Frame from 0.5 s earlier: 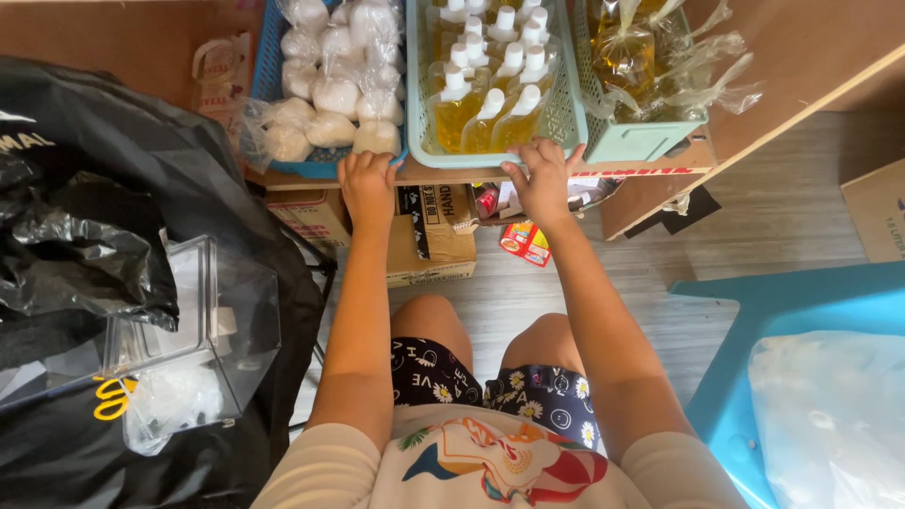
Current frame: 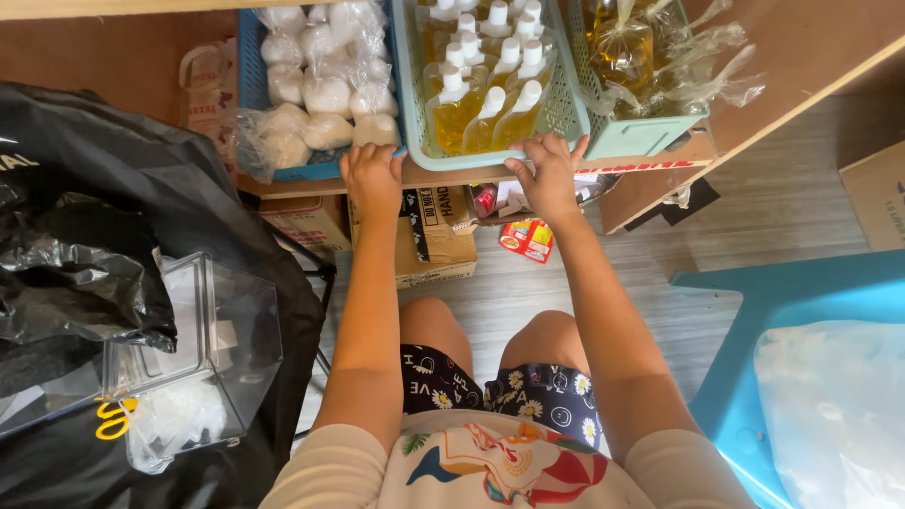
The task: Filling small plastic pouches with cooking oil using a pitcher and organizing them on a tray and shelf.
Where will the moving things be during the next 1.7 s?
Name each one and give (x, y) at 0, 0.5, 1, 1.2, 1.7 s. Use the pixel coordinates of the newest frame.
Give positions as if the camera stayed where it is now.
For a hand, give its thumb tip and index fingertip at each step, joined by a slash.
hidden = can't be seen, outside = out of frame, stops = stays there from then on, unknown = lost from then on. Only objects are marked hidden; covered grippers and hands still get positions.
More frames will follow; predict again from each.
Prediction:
blue plastic basket of white bagged goods: (322, 91) (309, 106) (302, 106) (301, 101) (312, 85)
left hand: (399, 154)/(393, 149) (382, 171)/(375, 168) (383, 162)/(376, 160) (394, 163)/(378, 154) (402, 158)/(382, 140)
right hand: (506, 164)/(514, 148) (500, 165)/(508, 150) (496, 165)/(503, 149) (545, 143)/(569, 118) (597, 128)/(622, 107)

